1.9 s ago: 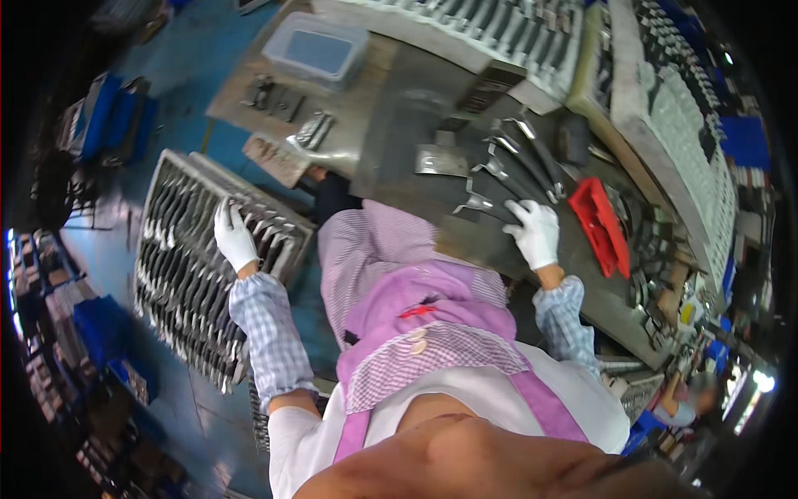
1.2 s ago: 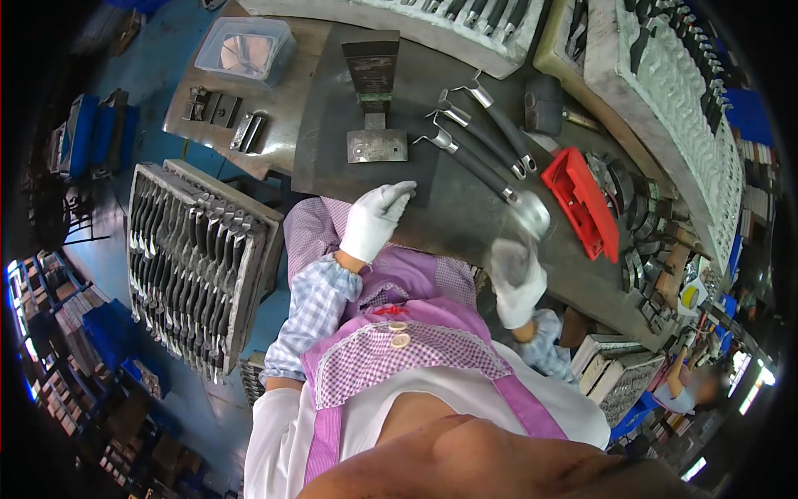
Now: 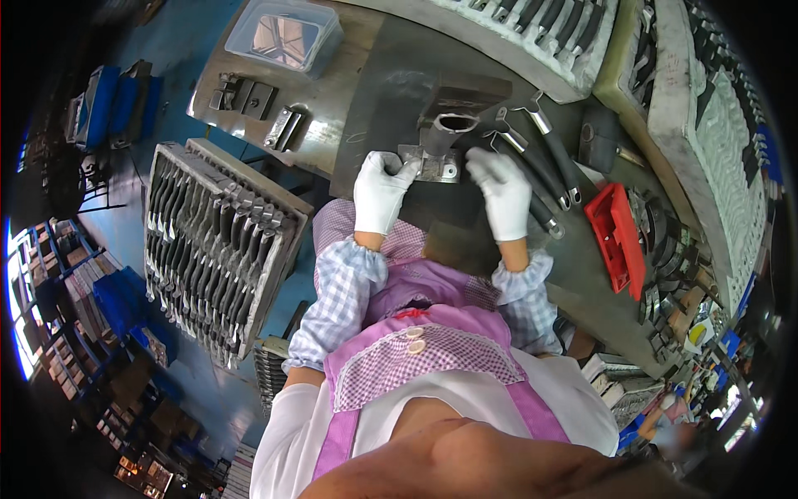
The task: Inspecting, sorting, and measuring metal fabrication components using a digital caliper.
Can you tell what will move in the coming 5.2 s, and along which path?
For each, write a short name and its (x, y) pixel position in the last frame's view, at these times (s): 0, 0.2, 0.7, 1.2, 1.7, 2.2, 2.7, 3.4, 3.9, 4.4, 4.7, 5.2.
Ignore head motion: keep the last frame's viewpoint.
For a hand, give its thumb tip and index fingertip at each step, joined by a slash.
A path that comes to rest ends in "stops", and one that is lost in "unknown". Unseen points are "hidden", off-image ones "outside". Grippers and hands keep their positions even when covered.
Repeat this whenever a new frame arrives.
black-grip metal pan handle: (441, 140) (435, 145) (401, 196) (203, 192) hidden hidden hidden hidden hidden hidden hidden hidden
black-grip metal pan handle: (536, 203) (536, 203) (536, 203) (536, 203) (515, 182) (525, 266) (470, 178) (436, 144) (395, 163) (176, 195) (192, 194) hidden
left hand: (417, 162)/(395, 168) (415, 163)/(393, 171) (391, 181)/(391, 167) (214, 183)/(207, 173) (211, 201)/(206, 190) (460, 218)/(465, 197) (412, 182)/(423, 181) (415, 164)/(396, 171) (393, 174)/(392, 162) (185, 183)/(181, 173) (214, 187)/(209, 179) (253, 194)/(250, 182)
right hand: (461, 164)/(461, 150) (452, 176)/(456, 165) (411, 175)/(395, 158) (430, 212)/(420, 205) (519, 203)/(530, 183) (509, 285)/(515, 271) (440, 185)/(448, 170) (454, 175)/(457, 166) (427, 167)/(413, 149) (397, 204)/(383, 198) (495, 199)/(488, 188) (537, 173)/(554, 150)

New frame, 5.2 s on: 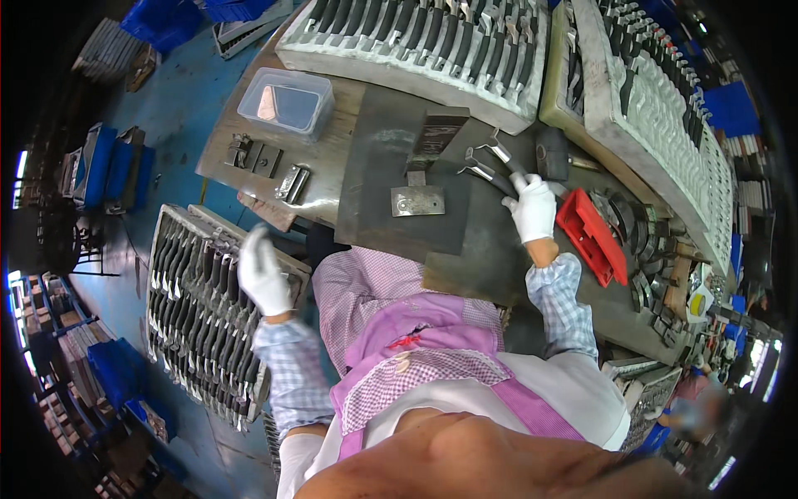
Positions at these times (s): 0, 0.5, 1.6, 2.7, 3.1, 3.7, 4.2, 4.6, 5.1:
black-grip metal pan handle: (500, 182) (547, 236) (426, 178) (184, 254) hidden hidden hidden hidden hidden
black-grip metal pan handle: (516, 168) (516, 168) (516, 168) (516, 168) (516, 168) (523, 285) (450, 174) (427, 176) (427, 180)
left hand: (265, 243)/(262, 232) (446, 244)/(447, 233) (407, 205)/(390, 211) (189, 237)/(182, 229) (202, 265)/(203, 254) (473, 253)/(471, 224) (397, 222)/(406, 221) (408, 205)/(392, 209) (409, 205)/(392, 214)
right hand: (508, 199)/(518, 176) (528, 255)/(532, 244) (445, 195)/(443, 184) (373, 243)/(351, 238) (517, 191)/(531, 167) (510, 290)/(514, 281) (424, 203)/(433, 193) (433, 199)/(433, 184) (437, 207)/(437, 199)

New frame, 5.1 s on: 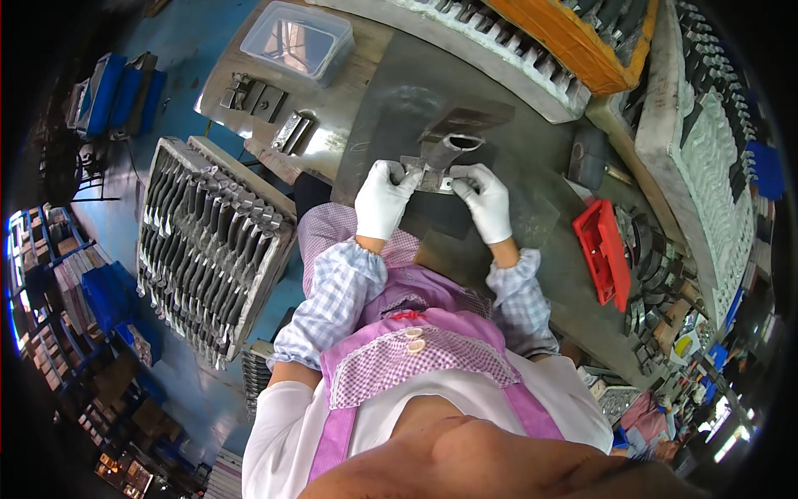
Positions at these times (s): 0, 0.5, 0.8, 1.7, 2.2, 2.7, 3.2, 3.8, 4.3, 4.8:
black-grip metal pan handle: (444, 153) (236, 226) (202, 208) (399, 249) (420, 241) (397, 251) (392, 249) (404, 259) (396, 254) (392, 253)
steel caliper with red dial: hidden hidden hidden (601, 243) (523, 266) (441, 270) (438, 277) stops
left hand: (419, 174)/(399, 179) (267, 213)/(266, 191) (197, 203)/(208, 190) (411, 242)/(410, 242) (419, 251)/(422, 228) (395, 256)/(403, 234) (396, 257)/(407, 239) (400, 261)/(412, 248) (390, 255)/(404, 243) (384, 255)/(394, 245)
right hand: (450, 183)/(452, 174) (363, 206)/(345, 202) (401, 215)/(384, 205) (594, 256)/(610, 243) (530, 278)/(541, 250) (467, 282)/(458, 248) (461, 286)/(453, 254) (454, 291)/(448, 258) (463, 291)/(455, 258) (453, 291)/(449, 262)

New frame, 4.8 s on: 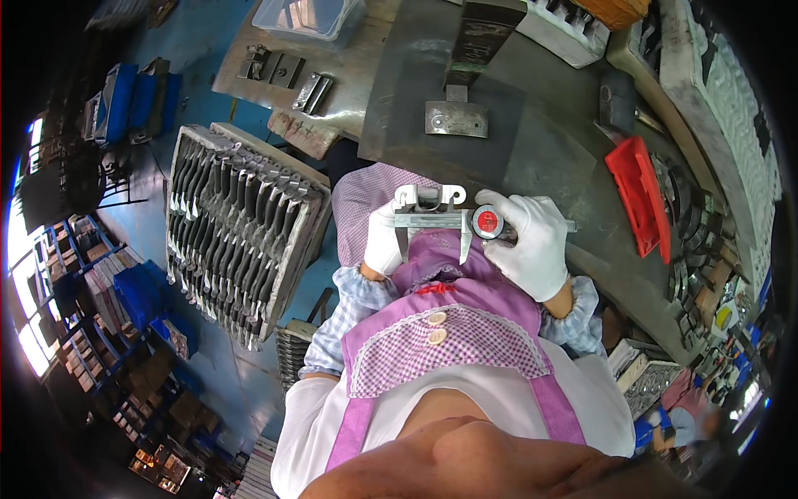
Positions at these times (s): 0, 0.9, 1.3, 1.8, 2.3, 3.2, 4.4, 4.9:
black-grip metal pan handle: (424, 200) (394, 178) (441, 176) (505, 151) (479, 94) (456, 104) (214, 176) hidden
steel caliper with red dial: (471, 221) (550, 179) (638, 195) (641, 202) stops
left hand: (416, 207)/(427, 198) (407, 188)/(407, 172) (420, 141)/(429, 126) (429, 167)/(449, 163) (425, 123)/(417, 117) (442, 125)/(421, 135) (222, 159)/(220, 154) (182, 201)/(184, 218)
right hand: (493, 237)/(486, 202) (551, 209)/(561, 180) (639, 208)/(651, 198) (467, 156)/(464, 138) (469, 116)/(474, 103) (478, 128)/(477, 116) (426, 151)/(406, 145) (428, 158)/(409, 150)

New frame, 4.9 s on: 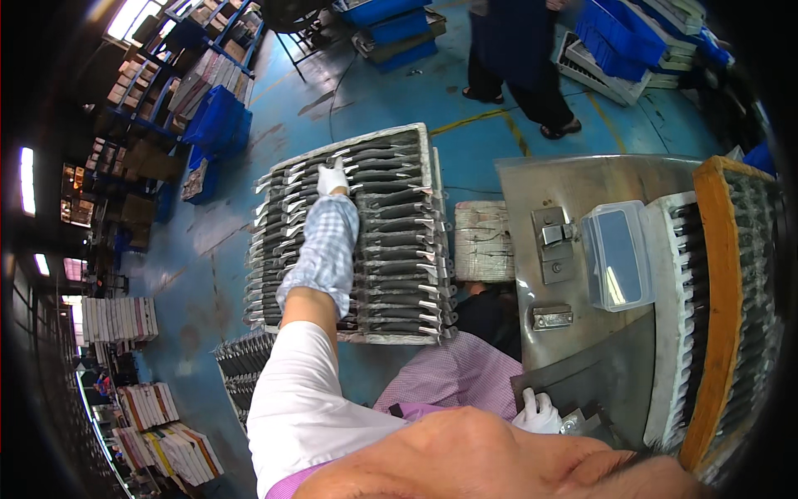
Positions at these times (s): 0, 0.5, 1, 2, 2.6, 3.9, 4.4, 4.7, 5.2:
black-grip metal pan handle: hidden hidden hidden (615, 473) outside (585, 404) (498, 425) (402, 245) hidden
bunch of black-grip pan handles: hidden (327, 160) (346, 177) (590, 458) (598, 464) stops
left hand: (342, 158)/(324, 166) (333, 144)/(328, 151) (347, 132)/(373, 140) (587, 443)/(608, 434) (536, 491)/(555, 488) (560, 406)/(546, 396) (522, 413)/(535, 399) (436, 255)/(444, 234) (394, 180)/(393, 179)
right hand: (530, 405)/(529, 390) (526, 403)/(528, 389) (532, 421)/(533, 411) (608, 471)/(623, 470) outside (569, 433)/(575, 430) (535, 420)/(530, 405) (501, 390)/(504, 373) (528, 438)/(531, 426)

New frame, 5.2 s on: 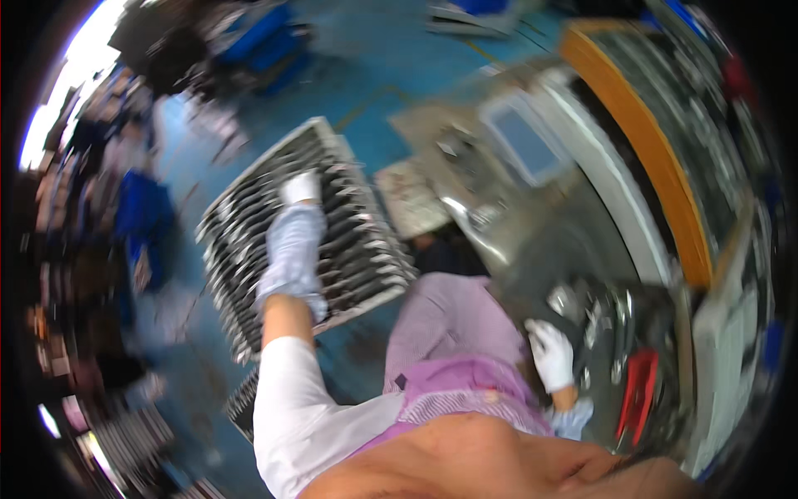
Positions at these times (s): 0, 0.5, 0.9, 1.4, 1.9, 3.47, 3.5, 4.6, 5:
black-grip metal pan handle: (581, 369) (581, 369) (582, 351) (566, 401) (602, 309) (588, 286) (593, 288) (304, 167) (306, 172)
left hand: (313, 177)/(311, 177) (525, 320)/(533, 310) (564, 341)/(555, 336) (552, 358)/(550, 353) (541, 319)/(544, 316) (553, 293)/(535, 288) (552, 294)/(535, 288) (322, 165)/(321, 155) (334, 178)/(330, 172)
right hand: (533, 339)/(529, 326) (577, 358)/(594, 344) (563, 360)/(581, 353) (556, 407)/(564, 399) (563, 312)/(570, 309) (570, 310)/(574, 298) (570, 308)/(575, 295) (542, 321)/(536, 310) (539, 317)/(534, 307)

